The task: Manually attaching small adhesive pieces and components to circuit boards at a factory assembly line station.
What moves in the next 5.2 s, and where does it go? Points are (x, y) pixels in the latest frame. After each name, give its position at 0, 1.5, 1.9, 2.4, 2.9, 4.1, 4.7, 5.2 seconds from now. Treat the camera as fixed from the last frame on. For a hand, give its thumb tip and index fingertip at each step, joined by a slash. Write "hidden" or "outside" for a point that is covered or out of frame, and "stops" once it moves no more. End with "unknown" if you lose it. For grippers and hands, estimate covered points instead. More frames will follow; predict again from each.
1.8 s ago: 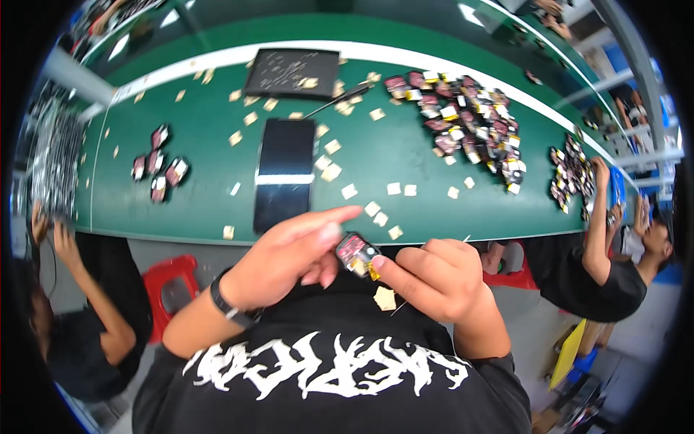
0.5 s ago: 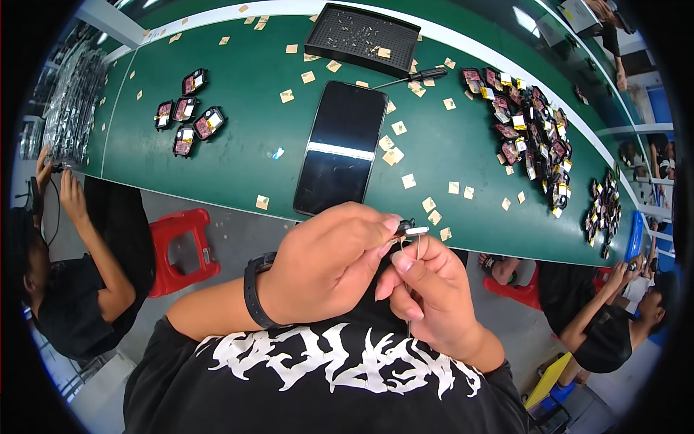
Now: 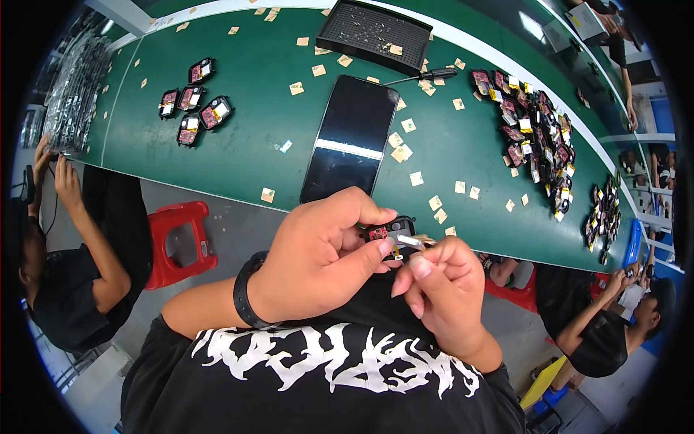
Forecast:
black watch case with red circuit board and battery: (390, 238) (394, 246) (392, 245) (393, 261) (392, 264) (393, 268) (393, 272) (389, 279)
thin metal tweezers: (423, 247) (447, 234) (440, 235) (449, 246) (450, 248) (401, 293) (397, 297) (391, 303)
left hand: (382, 245)/(388, 224) (380, 262)/(402, 227) (386, 256)/(399, 239) (368, 272)/(405, 240) (360, 277)/(400, 239) (356, 280)/(401, 241) (356, 280)/(407, 242) (354, 287)/(404, 250)
right hand: (420, 263)/(419, 264) (405, 249)/(411, 235) (405, 254)/(409, 244) (405, 268)/(413, 251) (415, 278)/(419, 254) (420, 299)/(418, 281) (418, 303)/(413, 283) (414, 310)/(410, 292)

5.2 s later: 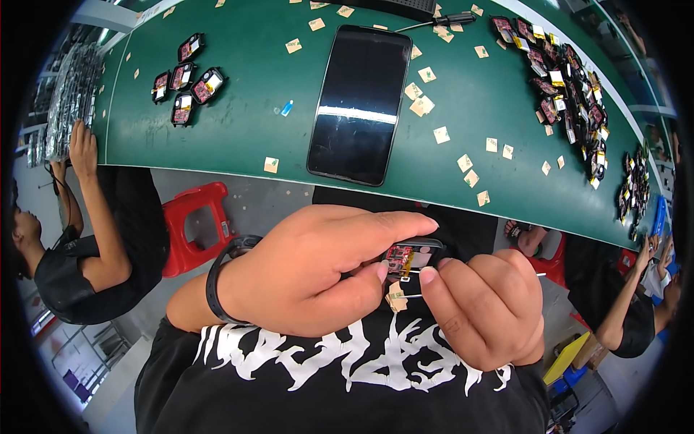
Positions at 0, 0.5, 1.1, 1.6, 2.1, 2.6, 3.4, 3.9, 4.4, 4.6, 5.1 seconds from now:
black watch case with red circuit board and battery: (413, 256) (400, 243) (393, 238) (392, 235) (400, 238) (407, 243) (405, 247) (401, 244) (380, 227) (384, 230) (387, 240)
thin metal tweezers: (416, 284) (415, 274) (407, 273) (413, 269) (407, 280) (410, 284) (405, 284) (398, 279) (402, 277) (398, 271) (390, 275)
left hand: (371, 266)/(431, 220) (387, 254)/(413, 221) (356, 251)/(406, 211) (354, 253)/(404, 206) (376, 252)/(416, 208) (379, 250)/(417, 214) (380, 257)/(414, 218) (370, 253)/(412, 214) (361, 239)/(381, 218) (354, 235)/(379, 216) (350, 248)/(385, 225)
right hand: (442, 292)/(438, 271) (438, 280)/(437, 262) (434, 279)/(430, 255) (443, 271)/(440, 255) (430, 285)/(425, 262) (435, 289)/(432, 269) (429, 290)/(427, 271) (423, 287)/(422, 271) (431, 282)/(424, 263) (425, 277)/(420, 256) (415, 274)/(414, 258)

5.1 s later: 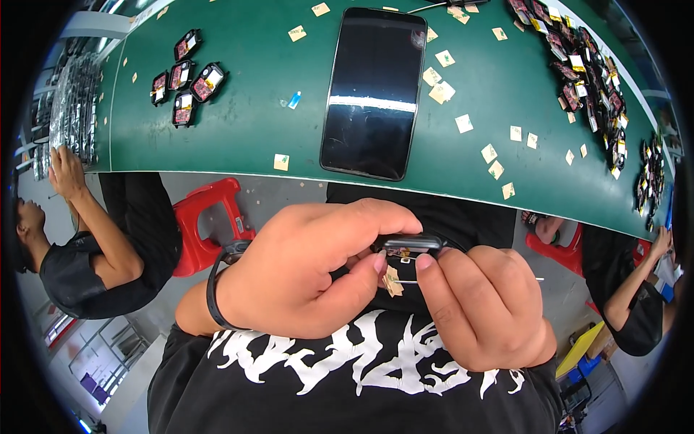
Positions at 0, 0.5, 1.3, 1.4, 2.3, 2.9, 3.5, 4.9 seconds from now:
black watch case with red circuit board and battery: (411, 245) (400, 208) (153, 120) (151, 119) stops
black watch case with red circuit board and battery: hidden hidden hidden hidden (492, 224) (416, 185) (425, 221) (440, 179)
thin metal tweezers: (412, 277) (457, 254) (562, 187) (573, 176) (486, 305) (489, 234) (465, 240) (458, 205)
left hand: (369, 250)/(407, 224) (386, 221)/(403, 191) (148, 123)/(146, 126) (146, 120)/(140, 121) (475, 206)/(494, 200) (410, 195)/(416, 175) (412, 238)/(418, 213) (427, 196)/(433, 169)
right hand: (439, 274)/(438, 258) (486, 261)/(471, 249) (556, 201)/(565, 189) (565, 180)/(576, 168) (506, 278)/(508, 261) (491, 255)/(492, 241) (456, 257)/(467, 249) (457, 216)/(478, 221)

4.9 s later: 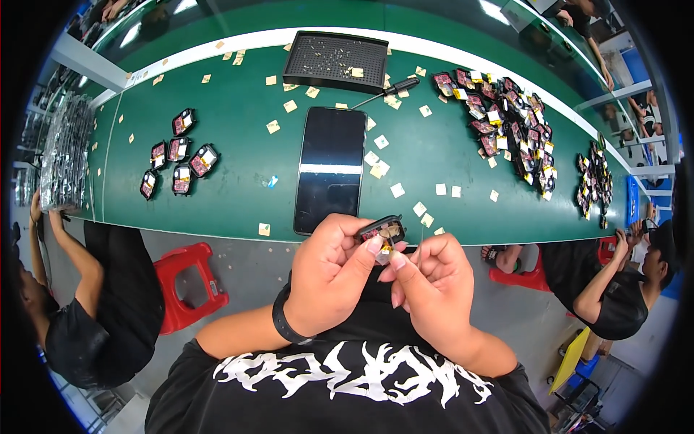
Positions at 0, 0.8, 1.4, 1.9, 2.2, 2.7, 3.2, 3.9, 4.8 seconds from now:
black watch case with red circuit board and battery: (382, 233) (375, 241) (370, 243) (377, 243) (380, 250) (383, 251) (384, 255) (386, 261) (390, 258)
thin metal tweezers: (398, 251) (390, 261) (424, 279) (391, 295) (442, 270) (432, 286) (448, 272) (440, 280) (428, 265)
left hand: (373, 246)/(376, 227) (364, 254)/(368, 238) (361, 254)/(367, 228) (367, 256)/(366, 240) (372, 260)/(373, 249) (371, 264)/(382, 233) (377, 269)/(387, 238) (380, 271)/(392, 247) (381, 271)/(392, 247)
right hand: (398, 258)/(415, 259) (392, 274)/(410, 271) (399, 284)/(422, 257) (384, 279)/(391, 260) (403, 274)/(405, 264) (398, 286)/(413, 280) (412, 273)/(418, 269) (411, 279)/(417, 270) (397, 270)/(404, 267)

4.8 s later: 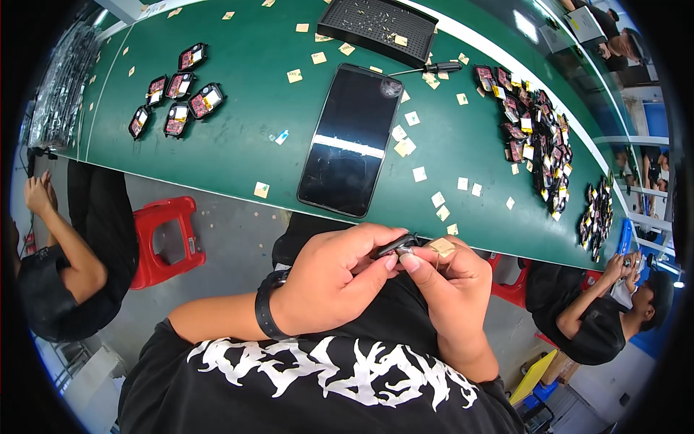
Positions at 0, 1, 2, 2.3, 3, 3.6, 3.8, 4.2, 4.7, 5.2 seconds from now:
black watch case with red circuit board and battery: (397, 246) (386, 245) (164, 152) (169, 121) (173, 111) stops
black watch case with red circuit board and battery: hidden hidden hidden hidden hidden hidden (549, 197) (492, 213) (384, 178) (349, 179)
thin metal tweezers: (437, 261) (407, 285) hidden hidden hidden hidden hidden (501, 259) (458, 214) (464, 236)
left hand: (387, 260)/(403, 235) (370, 256)/(390, 228) (170, 150)/(170, 137) (174, 113)/(176, 106) (174, 110)/(174, 100) (154, 144)/(141, 83) (246, 176)/outside (442, 223)/(447, 185) (380, 193)/(379, 130) (342, 185)/(333, 120)
right hand: (403, 261)/(411, 260) (402, 274)/(392, 257) (537, 313)/(516, 321) (494, 342)/(474, 349) (494, 316)/(480, 324) (529, 202)/(547, 190) (528, 202)/(539, 192) (494, 240)/(501, 231) (453, 240)/(443, 216) (470, 238)/(451, 241)

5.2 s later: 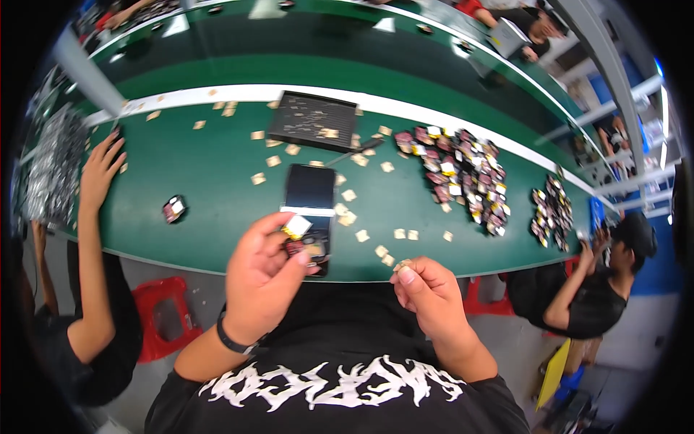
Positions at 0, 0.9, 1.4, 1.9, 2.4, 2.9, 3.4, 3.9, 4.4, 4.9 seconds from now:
black watch case with red circuit board and battery: (307, 250) (326, 270) (346, 268) (339, 275) (345, 284) (338, 290) (338, 288) (338, 289) (343, 285) (344, 282)
thin metal tweezers: (402, 271) (465, 290) (430, 291) (369, 290) (371, 296) (369, 303) (376, 283) (388, 293) (387, 300) (399, 300)
left hand: (303, 254)/(289, 211) (320, 279)/(317, 246) (340, 279)/(338, 257) (335, 289)/(330, 277) (339, 297)/(339, 281) (333, 294)/(334, 284) (333, 302)/(345, 279) (333, 294)/(341, 277) (335, 295)/(342, 278) (338, 289)/(344, 271)
right hand: (406, 272)/(393, 277) (472, 294)/(472, 272) (399, 314)/(395, 297) (358, 296)/(372, 294) (359, 302)/(376, 298) (359, 311)/(378, 307) (349, 291)/(353, 276) (362, 298)/(366, 282) (357, 300)/(362, 290) (365, 298)/(369, 295)

